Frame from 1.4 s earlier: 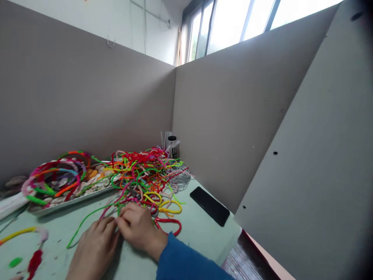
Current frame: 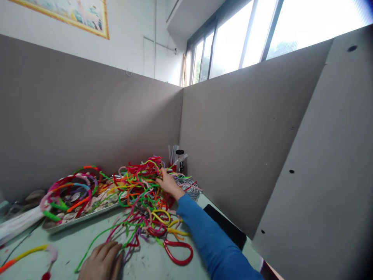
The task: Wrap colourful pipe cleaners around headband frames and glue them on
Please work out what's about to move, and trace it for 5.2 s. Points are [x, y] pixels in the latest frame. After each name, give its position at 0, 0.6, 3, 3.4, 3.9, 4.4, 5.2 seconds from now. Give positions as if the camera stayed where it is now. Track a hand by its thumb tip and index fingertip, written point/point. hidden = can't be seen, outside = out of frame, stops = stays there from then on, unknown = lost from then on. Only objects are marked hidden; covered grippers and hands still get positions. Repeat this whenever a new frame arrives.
red pipe cleaner: hidden hidden [200, 225] [200, 225] [200, 225] [200, 225] [201, 204]
thin grey cord: hidden hidden hidden [180, 169] [178, 162] [153, 183] [87, 236]
left hand: [122, 255]/[122, 247] [122, 255]/[122, 248] [122, 255]/[123, 248] [121, 255]/[123, 248] [121, 255]/[123, 250] [125, 251]/[124, 232] [95, 245]/[104, 251]
right hand: [157, 180]/[162, 168] [186, 183]/[188, 181] unknown

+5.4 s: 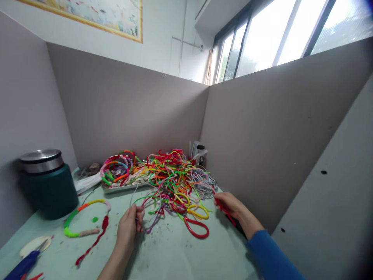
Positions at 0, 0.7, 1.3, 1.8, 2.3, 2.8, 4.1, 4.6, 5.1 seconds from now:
red pipe cleaner: [224, 209] [209, 199] [211, 177] [207, 171] [159, 217] [144, 225] [161, 208] [165, 207] [167, 208]
thin grey cord: [133, 196] [135, 195] [136, 194] [135, 198] hidden hidden [142, 213] stops
left hand: [138, 203]/[143, 209] [140, 203]/[143, 209] [140, 202]/[144, 208] [140, 205]/[134, 203] [152, 206]/[151, 201] [142, 202]/[149, 209] [162, 212]/[164, 220] [164, 213]/[166, 218] [167, 218]/[167, 226]
right hand: [214, 197]/[215, 202] [203, 197]/[202, 196] [213, 173]/[211, 175] [205, 175]/[205, 180] [155, 221]/[152, 228] [174, 211]/[168, 205] [167, 194]/[168, 204] [170, 191]/[172, 200] [183, 181]/[182, 187]

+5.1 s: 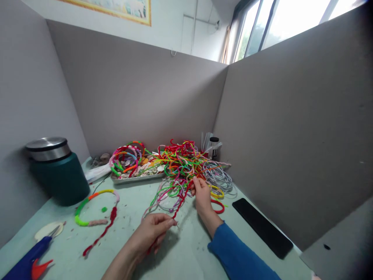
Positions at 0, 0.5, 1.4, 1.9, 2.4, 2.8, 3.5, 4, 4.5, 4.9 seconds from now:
red pipe cleaner: [175, 213] [166, 211] [166, 209] [167, 206] [165, 207] [167, 207] [164, 210] [168, 207] [165, 209] [164, 209]
left hand: [175, 218]/[176, 226] [165, 204]/[172, 213] [167, 210]/[172, 214] [164, 213]/[167, 214] [165, 206]/[172, 213] [168, 209]/[173, 214] [159, 201]/[165, 210] [168, 213]/[166, 222] [162, 206]/[166, 215] [162, 213]/[164, 214]
right hand: [194, 176]/[193, 183] [168, 200]/[172, 210] [167, 205]/[169, 208] [166, 203]/[170, 208] [168, 200]/[170, 203] [168, 202]/[170, 205] [166, 202]/[169, 208] [164, 208]/[167, 211] [166, 202]/[169, 208] [166, 203]/[171, 210]

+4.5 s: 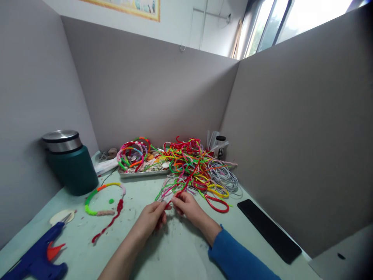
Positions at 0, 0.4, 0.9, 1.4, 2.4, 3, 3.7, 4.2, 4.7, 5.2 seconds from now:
red pipe cleaner: [170, 205] [169, 204] [170, 200] [172, 199] [173, 198] [173, 203] [163, 210] [170, 202] [170, 202] [176, 208]
left hand: [168, 201]/[171, 210] [167, 208]/[168, 209] [164, 197]/[168, 214] [172, 204]/[170, 216] [172, 205]/[170, 213] [164, 196]/[171, 202] [166, 199]/[168, 200] [169, 205]/[172, 211] [169, 202]/[171, 208] [178, 214]/[180, 223]
right hand: [172, 198]/[174, 204] [171, 198]/[176, 205] [176, 192]/[179, 196] [173, 198]/[170, 198] [172, 196]/[175, 205] [170, 201]/[171, 213] [162, 225]/[168, 234] [174, 195]/[171, 190] [176, 195]/[180, 204] [174, 195]/[179, 203]

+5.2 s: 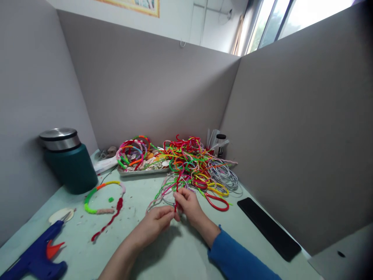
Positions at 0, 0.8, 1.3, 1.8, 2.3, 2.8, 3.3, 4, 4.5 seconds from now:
red pipe cleaner: [176, 206] [169, 204] [169, 202] [164, 204] [169, 201] [170, 205] [169, 201] [167, 202] [166, 203]
left hand: [178, 213]/[179, 222] [171, 205]/[172, 211] [169, 202]/[168, 211] [170, 207]/[170, 202] [170, 205]/[169, 214] [173, 207]/[174, 217] [162, 209]/[168, 206] [166, 204]/[170, 206] [167, 203]/[169, 209]
right hand: [174, 193]/[179, 201] [172, 197]/[175, 202] [173, 195]/[178, 201] [168, 200]/[174, 206] [176, 191]/[176, 198] [172, 205]/[171, 203] [169, 201]/[174, 206] [170, 196]/[171, 202] [176, 190]/[172, 197]

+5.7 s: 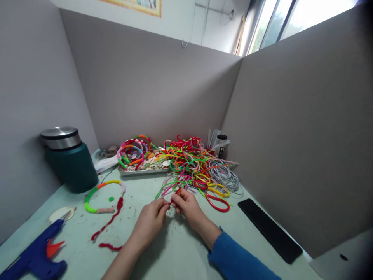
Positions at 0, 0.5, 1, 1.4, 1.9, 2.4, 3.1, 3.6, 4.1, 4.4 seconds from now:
red pipe cleaner: [168, 205] [168, 204] [99, 259] [96, 264] [102, 261] [104, 258] [116, 245] [108, 250] [106, 255] [103, 259]
left hand: [168, 205]/[168, 216] [170, 204]/[169, 214] [171, 202]/[169, 214] [168, 203]/[169, 210] [166, 199]/[166, 209] [167, 201]/[166, 210] [166, 207]/[168, 213] [166, 199]/[167, 207] [169, 203]/[170, 211] [168, 202]/[168, 211]
right hand: [172, 195]/[175, 201] [174, 193]/[175, 199] [172, 195]/[172, 200] [173, 195]/[173, 201] [170, 200]/[168, 197] [171, 203]/[167, 203] [174, 205]/[173, 207] [173, 195]/[169, 197] [171, 200]/[173, 202] [170, 200]/[169, 199]

